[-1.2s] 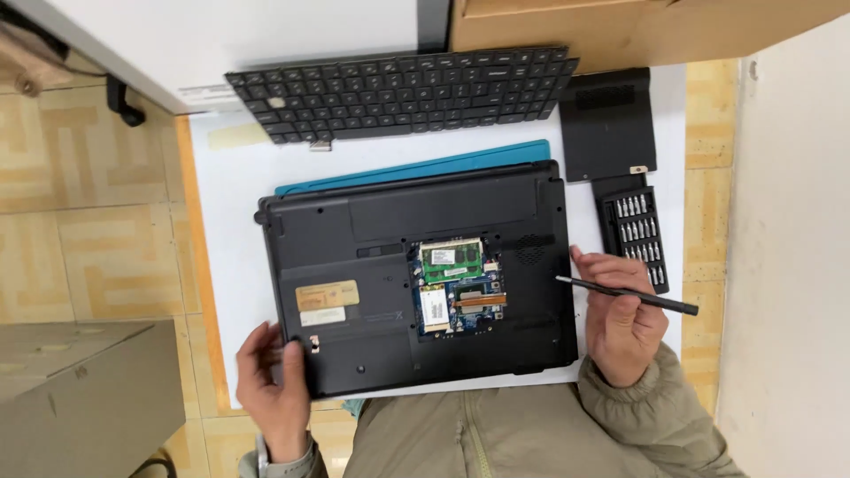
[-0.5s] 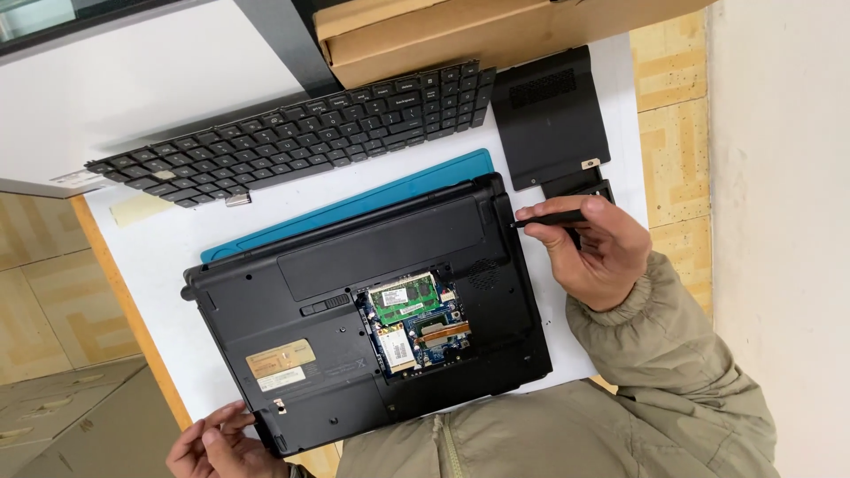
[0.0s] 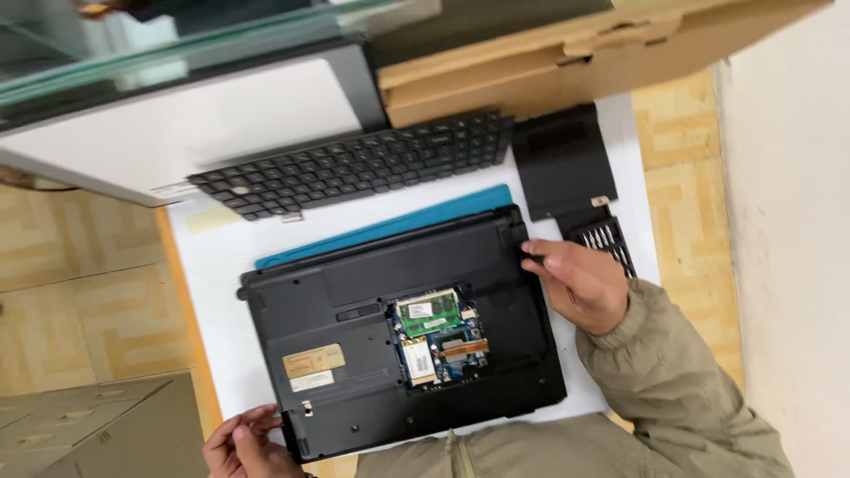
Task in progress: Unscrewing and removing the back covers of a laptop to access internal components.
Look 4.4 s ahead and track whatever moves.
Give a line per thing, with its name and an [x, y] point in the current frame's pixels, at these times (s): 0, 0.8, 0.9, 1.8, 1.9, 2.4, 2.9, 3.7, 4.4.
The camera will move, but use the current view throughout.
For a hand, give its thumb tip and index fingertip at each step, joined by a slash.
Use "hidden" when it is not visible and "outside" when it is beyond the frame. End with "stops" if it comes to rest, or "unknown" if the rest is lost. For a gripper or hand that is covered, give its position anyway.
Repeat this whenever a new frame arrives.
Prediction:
right hand: [531, 265]/[552, 258] [520, 259]/[553, 258] [522, 259]/[551, 262] [530, 252]/[558, 255] [529, 253]/[554, 252] [541, 257]/[553, 263] [567, 254]/[540, 268] [541, 264]/[534, 256] [519, 248]/[544, 259]

